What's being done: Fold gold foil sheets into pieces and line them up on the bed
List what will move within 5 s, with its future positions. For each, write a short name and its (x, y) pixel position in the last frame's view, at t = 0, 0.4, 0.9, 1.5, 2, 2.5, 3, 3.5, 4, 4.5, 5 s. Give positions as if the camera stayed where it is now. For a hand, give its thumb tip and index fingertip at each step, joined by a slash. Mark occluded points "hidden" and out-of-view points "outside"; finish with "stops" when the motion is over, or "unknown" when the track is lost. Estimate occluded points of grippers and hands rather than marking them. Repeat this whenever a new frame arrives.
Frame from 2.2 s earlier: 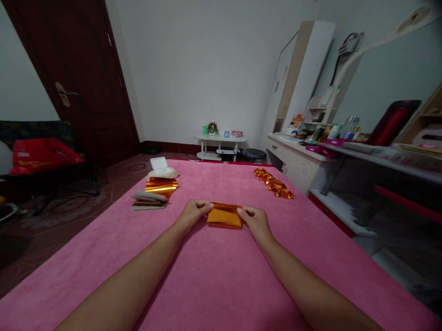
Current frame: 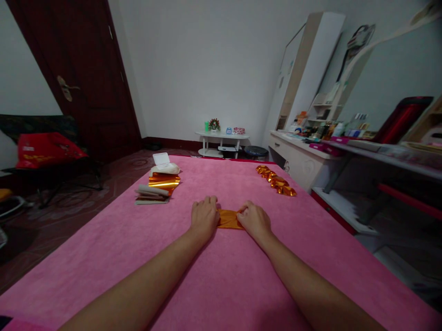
gold foil sheet with grey back: (229, 219) (230, 219) (225, 221) (236, 220) (231, 220) (231, 219) (231, 195) (219, 187) (226, 191) (228, 192) (231, 190)
left hand: (217, 209)/(217, 204) (225, 216)/(227, 218) unknown
right hand: (242, 214)/(243, 212) (242, 215)/(238, 215) (214, 217)/(217, 199) (204, 222)/(215, 201) (239, 211)/(244, 197) unknown

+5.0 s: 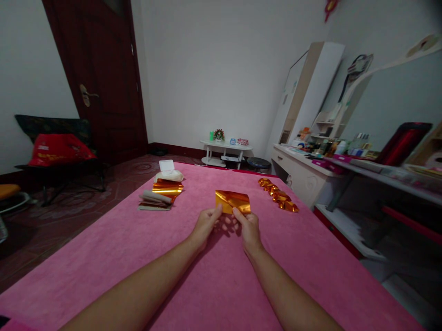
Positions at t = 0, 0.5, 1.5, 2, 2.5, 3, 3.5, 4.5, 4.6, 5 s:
gold foil sheet with grey back: (233, 202) (221, 197) (225, 200) (231, 198) (229, 202) (233, 203) (228, 212) (230, 222) (227, 223) (218, 229)
left hand: (223, 207)/(231, 219) (221, 205)/(222, 216) (220, 204)/(216, 221) (220, 204)/(220, 217) (224, 209)/(223, 218) (228, 212)/(227, 218) (223, 208)/(225, 209) (225, 211)/(223, 213) (223, 210)/(222, 213) (216, 213)/(214, 217)
right hand: (234, 208)/(232, 218) (251, 204)/(246, 212) (234, 207)/(232, 215) (242, 204)/(241, 213) (239, 206)/(243, 220) (234, 209)/(233, 204) (237, 207)/(234, 203) (239, 207)/(237, 213) (238, 208)/(235, 214) (231, 219)/(233, 226)

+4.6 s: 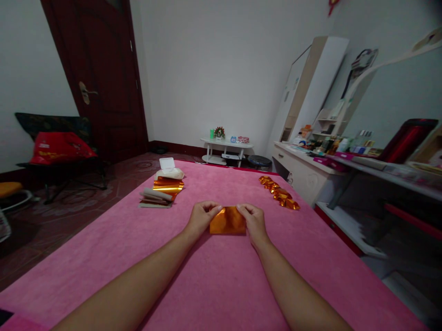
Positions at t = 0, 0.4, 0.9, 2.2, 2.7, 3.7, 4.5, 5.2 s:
gold foil sheet with grey back: (228, 221) (219, 226) (220, 229) (220, 229) (214, 228) (221, 223) (209, 222) (216, 227)
left hand: (223, 207)/(222, 210) (216, 211)/(215, 214) (217, 216)/(217, 217) (208, 228)/(215, 220) (207, 233)/(216, 222) (213, 214)/(213, 201) (239, 217)/(236, 202) (211, 214)/(213, 203)
right hand: (238, 205)/(236, 211) (232, 216)/(234, 224) (232, 220)/(232, 224) (175, 229)/(200, 207) (208, 253)/(223, 224) (188, 247)/(211, 216) (214, 246)/(226, 220) (206, 234)/(221, 214)

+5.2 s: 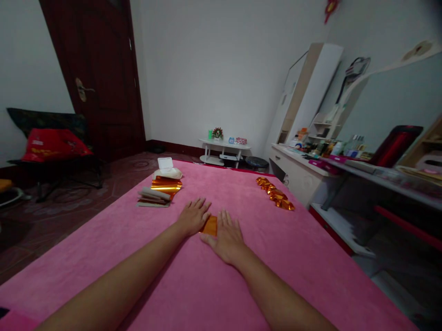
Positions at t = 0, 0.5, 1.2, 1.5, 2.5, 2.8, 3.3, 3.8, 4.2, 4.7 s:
gold foil sheet with grey back: (213, 225) (214, 225) (216, 225) (219, 212) (215, 207) (217, 206) (220, 210) (220, 210) (220, 211) (224, 207)
left hand: (209, 213)/(211, 203) (208, 211)/(212, 205) (212, 223)/(211, 201) (212, 216)/(215, 205) (203, 206)/(208, 199) (203, 207)/(209, 198) (207, 215)/(215, 202) (210, 209)/(211, 213) (211, 211)/(214, 206) (212, 215)/(211, 196)
right hand: (203, 232)/(218, 213) (226, 221)/(225, 212) (225, 223)/(226, 220) (230, 210)/(231, 212) (230, 212)/(227, 205) (229, 214)/(227, 202) (230, 209)/(228, 204) (232, 208)/(231, 214) (232, 208)/(230, 214) (240, 204)/(236, 208)

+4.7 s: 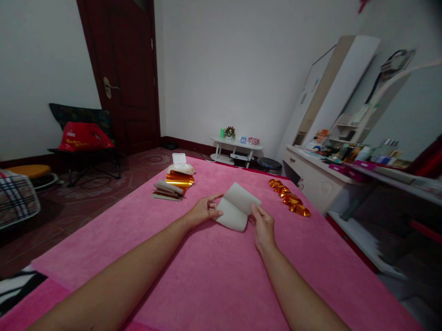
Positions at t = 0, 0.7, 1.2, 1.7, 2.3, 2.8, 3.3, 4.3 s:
gold foil sheet with grey back: (236, 207) (229, 205) (230, 205) (234, 209) (234, 213) stops
left hand: (224, 213)/(223, 194) (213, 194)/(211, 187) (214, 197)/(215, 193) (218, 209)/(222, 197) (222, 223)/(230, 223) (222, 230)/(231, 229) (226, 220)/(215, 224) (223, 222)/(218, 211)
right hand: (253, 205)/(249, 209) (240, 212)/(240, 211) (247, 214)/(253, 199) (247, 217)/(239, 207) (241, 227)/(236, 221) (245, 228)/(241, 226) (244, 223)/(246, 228) (243, 221)/(246, 224)

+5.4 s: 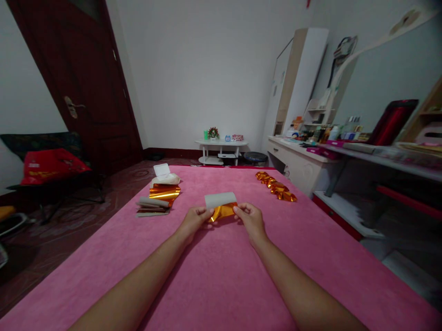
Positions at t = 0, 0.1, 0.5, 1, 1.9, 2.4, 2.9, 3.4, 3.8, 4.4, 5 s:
left hand: (218, 210)/(218, 212) (218, 211)/(220, 213) (217, 213)/(220, 211) (216, 213)/(218, 210) (219, 212)/(219, 207) (219, 212)/(218, 207) (220, 212)/(219, 207) (219, 212)/(219, 206) (220, 211)/(215, 203) (213, 220)/(208, 208) (221, 224)/(225, 224)
right hand: (234, 207)/(235, 210) (234, 207)/(235, 209) (234, 207)/(236, 213) (233, 210)/(236, 215) (233, 209)/(237, 213) (233, 209)/(237, 214) (234, 209)/(238, 213) (235, 209)/(240, 209) (236, 209)/(242, 209) (234, 216)/(237, 213) (238, 217)/(238, 214)

